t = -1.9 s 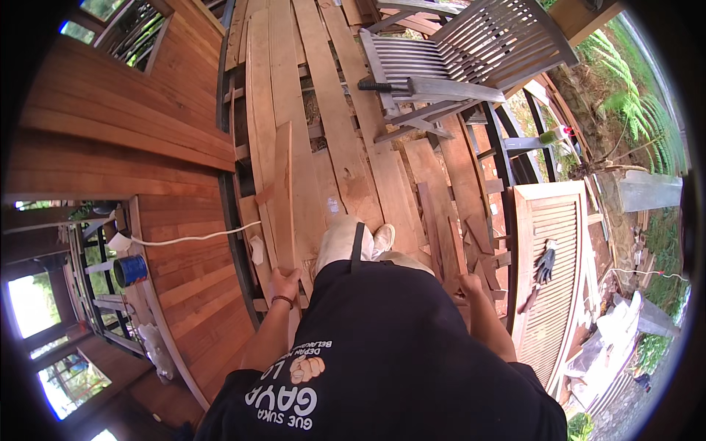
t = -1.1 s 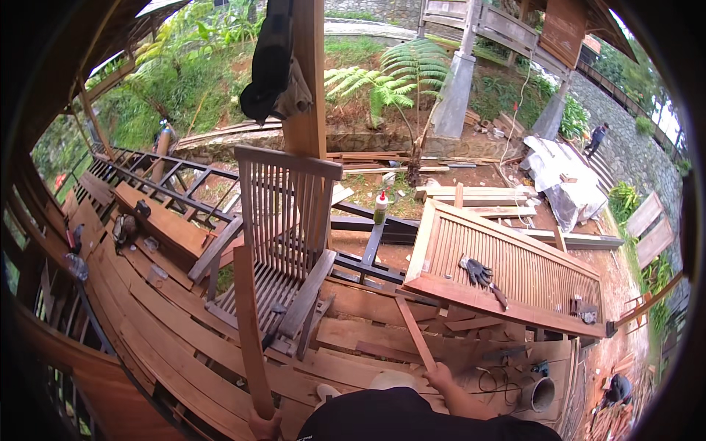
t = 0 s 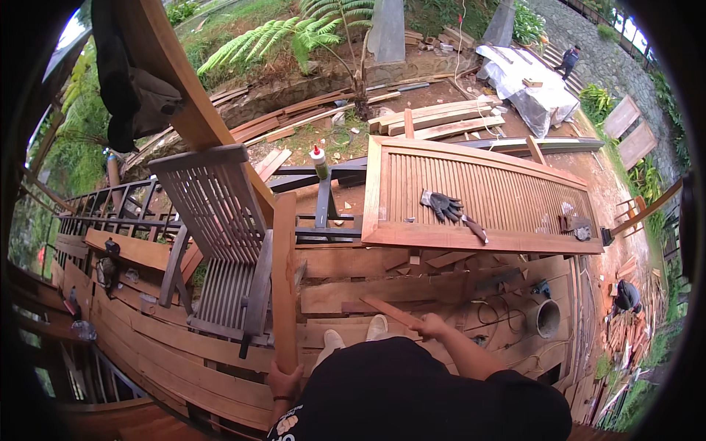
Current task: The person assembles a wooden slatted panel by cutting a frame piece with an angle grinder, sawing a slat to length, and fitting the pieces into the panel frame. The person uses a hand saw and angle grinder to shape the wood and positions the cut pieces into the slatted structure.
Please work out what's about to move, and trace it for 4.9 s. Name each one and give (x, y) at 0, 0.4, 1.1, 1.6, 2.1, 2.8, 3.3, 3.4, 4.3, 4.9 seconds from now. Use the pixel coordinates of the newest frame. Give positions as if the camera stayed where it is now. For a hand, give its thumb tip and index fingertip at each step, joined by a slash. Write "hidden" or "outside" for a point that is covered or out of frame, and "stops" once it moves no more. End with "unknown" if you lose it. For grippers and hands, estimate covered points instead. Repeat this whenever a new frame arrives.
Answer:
long wooden plank: (285, 287) (293, 279) (366, 251) (444, 259) (461, 235) (458, 237) (460, 235) (463, 229) (477, 194) (466, 192)
board with mitered ends: (451, 258) (451, 258) (451, 258) (451, 258) (451, 258) hidden hidden hidden (467, 255) (492, 266)
left hand: (302, 366)/(283, 362) (301, 367)/(282, 360) (317, 322)/(305, 297) (387, 302)/(380, 278) (409, 267)/(406, 245) (422, 267)/(419, 248) (435, 264)/(429, 245) (436, 257)/(432, 238) (440, 246)/(435, 220) (432, 252)/(438, 228)
right hand: (409, 328)/(415, 329) (383, 183)/(373, 184) (426, 409)/(421, 415) (435, 390)/(433, 391) (467, 382)/(464, 381) (485, 261)/(496, 251) (482, 277)/(490, 266) (471, 296)/(477, 291) (445, 262)/(453, 265) (460, 256)/(461, 260)

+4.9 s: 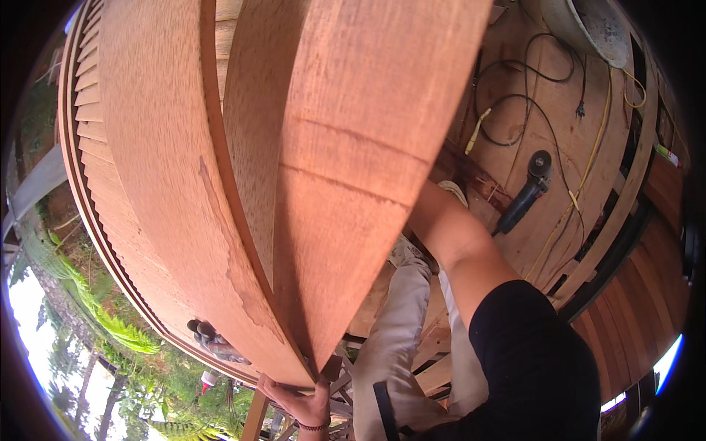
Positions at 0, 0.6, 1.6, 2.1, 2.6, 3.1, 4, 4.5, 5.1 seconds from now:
long wooden plank: (171, 187) (252, 229) (278, 296) (338, 207) (333, 150) (334, 189) (343, 369) (355, 370) (355, 370)
board with mitered ends: (409, 168) (599, 359) hidden hidden hidden hidden hidden hidden hidden
angle grinder: (526, 195) (526, 195) (526, 195) (526, 195) (526, 195) (518, 194) (591, 378) hidden hidden
left hand: (320, 375)/(272, 369) (317, 351)/(283, 342) (323, 373)/(287, 351) (339, 335)/(292, 308) (332, 322)/(265, 297) (288, 333)/(212, 322) (417, 368)/(358, 338) outside unknown
right hand: (343, 133)/(353, 123) (533, 241)/(525, 215) (348, 233)/(380, 216) (453, 267)/(454, 271) (500, 299)/(506, 294) (505, 190)/(518, 195) (579, 352)/(596, 308) unknown

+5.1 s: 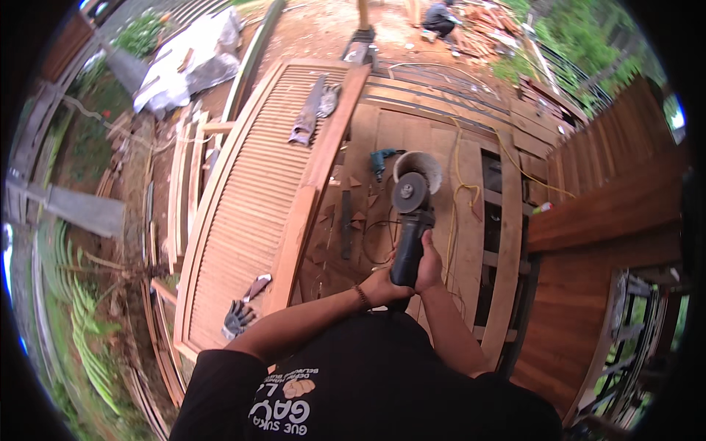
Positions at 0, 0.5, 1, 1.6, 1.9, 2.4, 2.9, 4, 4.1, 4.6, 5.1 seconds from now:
long wooden plank: (292, 245) (292, 245) (282, 281) stops
angle grinder: (410, 234) (388, 217) (363, 236) (352, 238) (347, 238) (347, 239) (348, 239) (345, 234) (344, 234) (343, 228) (344, 220)
left hand: (412, 294)/(404, 278) (402, 270)/(392, 259) (313, 261)/(291, 252) (318, 265)/(299, 256) (319, 265)/(301, 256) unknown
right hand: (431, 231)/(402, 239) (382, 217)/(385, 223) (361, 240)/(366, 238) (351, 242)/(357, 237) (346, 241)/(351, 238) (347, 242)/(352, 239) (348, 242)/(352, 238) (342, 236)/(347, 235) (340, 235)/(345, 234) (337, 229)/(343, 224) (337, 222)/(341, 217)

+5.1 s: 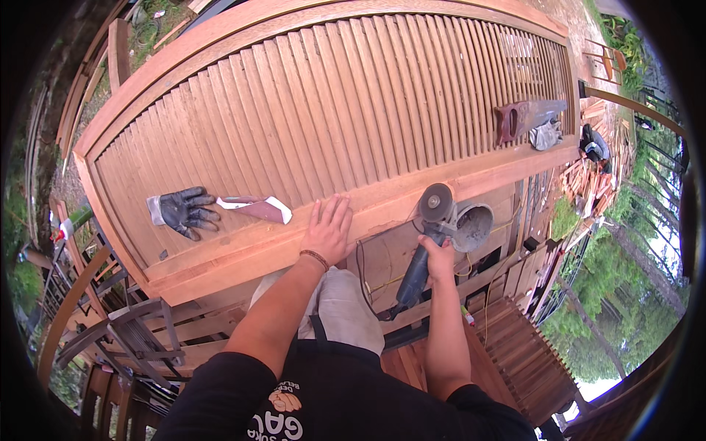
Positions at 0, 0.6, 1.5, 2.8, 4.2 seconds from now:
long wooden plank: (306, 237) (301, 239) (297, 244) (294, 246) (296, 238)
angle grinder: (426, 246) (423, 256) (418, 269) (430, 255) (443, 291)
right hand: (420, 237)/(427, 235) (417, 248)/(424, 244) (410, 265)/(415, 262) (425, 247)/(431, 247) (436, 290)/(440, 286)

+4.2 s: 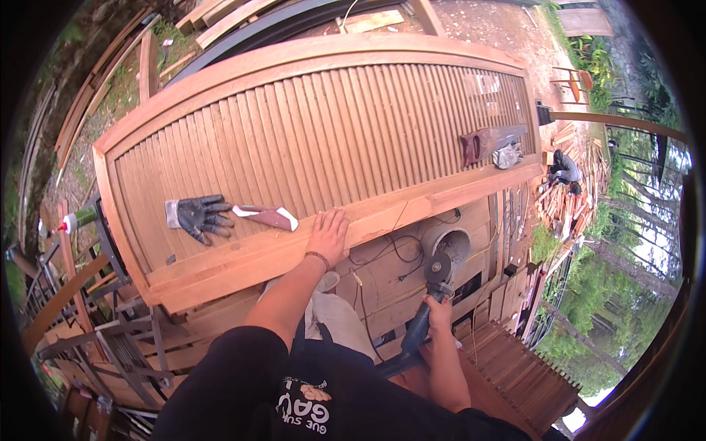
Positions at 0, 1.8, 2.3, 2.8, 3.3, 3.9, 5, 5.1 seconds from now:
long wooden plank: (298, 252) (266, 187) (294, 175) (304, 170) (313, 172) (339, 188) (325, 157) (325, 157)
angle grinder: (430, 300) (420, 363) (421, 368) (426, 345) (417, 300) (411, 293) (398, 284) (398, 284)
left hand: (346, 249)/(344, 221) (173, 133)/(157, 156) (262, 120)/(219, 140) (279, 117)/(247, 120) (330, 203)/(331, 163) (324, 197)/(336, 158) (340, 204)/(348, 164) (340, 204)/(348, 164)
right hand: (424, 299)/(428, 296) (416, 365)/(418, 362) (414, 368)/(416, 365) (421, 342)/(425, 336) (412, 296)/(419, 289) (403, 289)/(408, 284) (391, 283)/(395, 280) (392, 283)/(396, 280)

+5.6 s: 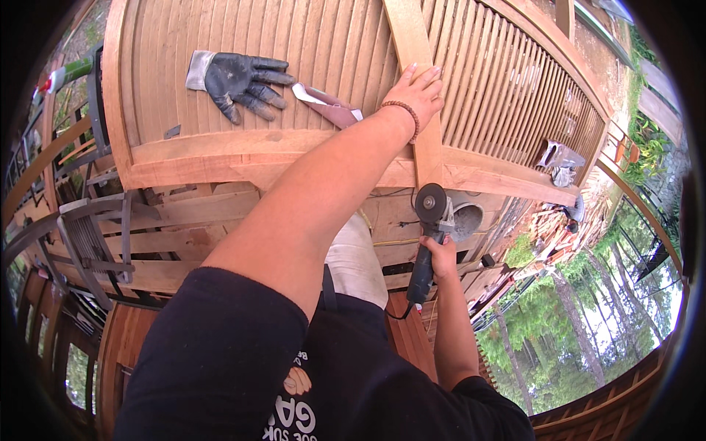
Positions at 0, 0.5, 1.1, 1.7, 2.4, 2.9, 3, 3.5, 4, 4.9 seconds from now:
angle grinder: (428, 241) (428, 241) (428, 241) (429, 237) (431, 233) (436, 228) (436, 227) (440, 223) (438, 228) (442, 222)
right hand: (422, 238)/(426, 235) (423, 238)/(427, 236) (422, 237)/(425, 236) (424, 232)/(427, 232) (428, 228)/(430, 228) (429, 224)/(432, 221) (429, 222)/(433, 220) (435, 216)/(437, 216) (431, 222)/(435, 220) (436, 216)/(439, 214)

